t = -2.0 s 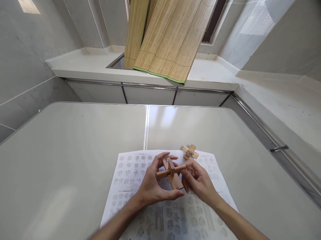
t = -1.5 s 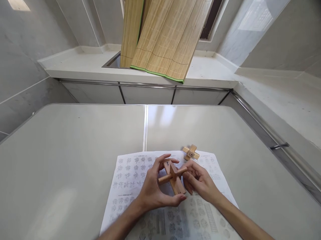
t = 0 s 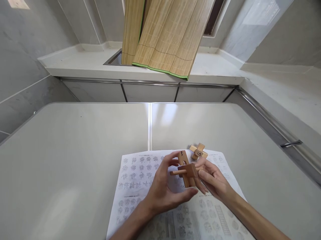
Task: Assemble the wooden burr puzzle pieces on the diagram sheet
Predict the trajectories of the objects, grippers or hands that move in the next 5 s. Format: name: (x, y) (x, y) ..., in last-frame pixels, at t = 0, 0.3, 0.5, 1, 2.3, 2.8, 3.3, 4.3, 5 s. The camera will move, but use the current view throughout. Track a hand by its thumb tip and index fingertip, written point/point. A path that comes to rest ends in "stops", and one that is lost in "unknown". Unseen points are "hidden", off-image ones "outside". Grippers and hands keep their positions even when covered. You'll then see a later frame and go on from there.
flat brown wooden piece with narrow side notch: (191, 171) (186, 175) (185, 174) (167, 159) (142, 168) (137, 169) stops
flat brown wooden piece with wide side notch: (185, 167) (183, 164) (182, 163) (189, 159) (186, 167) (179, 185) (174, 203) (171, 200) (170, 200)
flat brown wooden piece with closed slot: (182, 172) (183, 171) (182, 171) (187, 163) (186, 170) (179, 189) (173, 209) (170, 217) (175, 223)
left hand: (195, 192)/(182, 155) (197, 192)/(178, 152) (194, 186)/(178, 152) (173, 167)/(161, 143) (144, 174)/(144, 151) (161, 178)/(162, 173) (170, 186)/(164, 194) stops
right hand: (199, 171)/(194, 172) (196, 174)/(190, 171) (195, 175)/(190, 171) (199, 168)/(196, 164) (198, 171)/(194, 169) (190, 191)/(185, 185) (184, 212)/(179, 204) (177, 224)/(170, 220) (180, 221)/(176, 223)

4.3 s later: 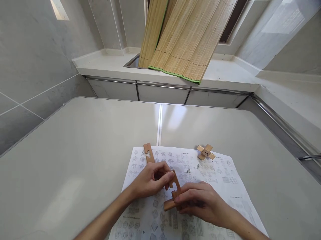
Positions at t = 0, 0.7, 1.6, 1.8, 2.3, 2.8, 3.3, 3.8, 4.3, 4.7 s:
flat brown wooden piece with wide side notch: (176, 185) (175, 185) (165, 177) (143, 163) (141, 159) (142, 160) (139, 155) stops
flat brown wooden piece with closed slot: (173, 203) (177, 208) (189, 202) (185, 188) (187, 181) (188, 179) (180, 173) (164, 168) (163, 170) (165, 171)
left hand: (177, 174)/(170, 182) (176, 172)/(169, 182) (161, 159)/(156, 168) (143, 146)/(140, 157) (139, 144)/(137, 152) (140, 146)/(137, 152) (165, 166)/(165, 164) (159, 155)/(160, 160) (161, 156)/(161, 154) (172, 187)/(171, 160)
right hand: (180, 211)/(174, 205) (182, 209)/(179, 209) (186, 208)/(184, 201) (184, 191)/(183, 187) (185, 178)/(184, 178) (186, 175)/(184, 174) (186, 177)/(180, 167) (184, 185)/(178, 170) (183, 186)/(177, 178) (183, 187)/(177, 180)

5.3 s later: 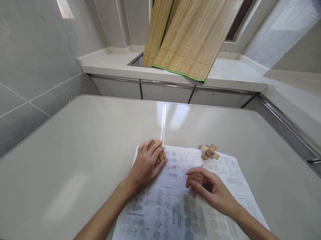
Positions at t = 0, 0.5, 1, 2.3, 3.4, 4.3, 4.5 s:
flat brown wooden piece with closed slot: (161, 155) (159, 148) stops
pale wooden block burr puzzle: (210, 153) (210, 153) (209, 153) (189, 192) (184, 186) (185, 172) (186, 172)
left hand: (165, 160)/(167, 149) (168, 165)/(173, 158) (172, 172)/(178, 168) (195, 223)/(197, 177) (192, 206)/(187, 175) (187, 192)/(183, 168) (187, 185)/(182, 174)
right hand: (191, 179)/(186, 177) (211, 157)/(213, 153) (212, 157)/(213, 153) (194, 197)/(193, 206) (191, 187)/(187, 183) (196, 176)/(193, 170) (196, 176)/(194, 171)

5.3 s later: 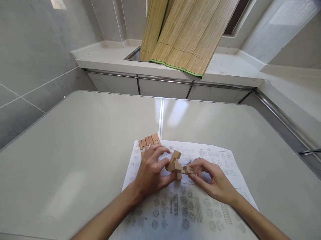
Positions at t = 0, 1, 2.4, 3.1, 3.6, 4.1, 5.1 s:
pale wooden block burr puzzle: (179, 166) (178, 170) (169, 177) (163, 168) (154, 169) (147, 168) (147, 168)
left hand: (176, 168)/(169, 171) (184, 185)/(173, 160) (179, 182)/(183, 172) (135, 131)/(140, 135) (132, 133)/(137, 137) (129, 138)/(134, 142) (135, 119)/(135, 123)
right hand: (190, 174)/(188, 172) (189, 174)/(198, 177) (186, 188)/(175, 182) (185, 177)/(175, 174) (171, 184)/(159, 177) (187, 201)/(175, 193) unknown

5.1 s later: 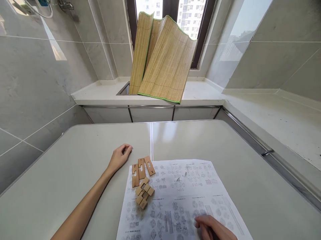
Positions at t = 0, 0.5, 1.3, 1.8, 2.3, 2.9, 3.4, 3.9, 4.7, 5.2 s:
flat brown wooden piece with wide side notch: (135, 175) (135, 175) (135, 175) (135, 175) (135, 175) (135, 175) (135, 175) (138, 177) (140, 175) (142, 171)
left hand: (132, 147)/(132, 150) (132, 151)/(132, 154) (135, 155)/(131, 159) (134, 155)/(130, 158) (134, 155)/(131, 158) (135, 154)/(130, 158) (136, 155)/(131, 158) (146, 165)/(144, 160) (148, 167)/(152, 162) (156, 179)/(153, 164)

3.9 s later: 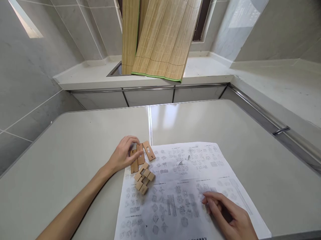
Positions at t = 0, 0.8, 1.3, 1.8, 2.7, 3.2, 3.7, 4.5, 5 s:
flat brown wooden piece with narrow side notch: (141, 156) (142, 158) (143, 156) (141, 155) (139, 151) (142, 150) (151, 157) (180, 191) (189, 162)
flat brown wooden piece with wide side notch: (134, 163) (136, 162) (138, 158) (136, 159) (137, 156) (137, 154) (144, 163) hidden hidden
flat brown wooden piece with closed slot: (149, 151) (149, 151) (151, 152) (149, 150) (146, 147) (148, 148) (160, 155) (190, 175) (195, 157)
left hand: (142, 151)/(140, 145) (145, 153)/(149, 148) (154, 164)/(150, 150) (150, 161)/(151, 148) (150, 158)/(141, 139) (152, 159)/(146, 140) (163, 172)/(157, 142) (200, 211)/(188, 164) (205, 224)/(196, 177)

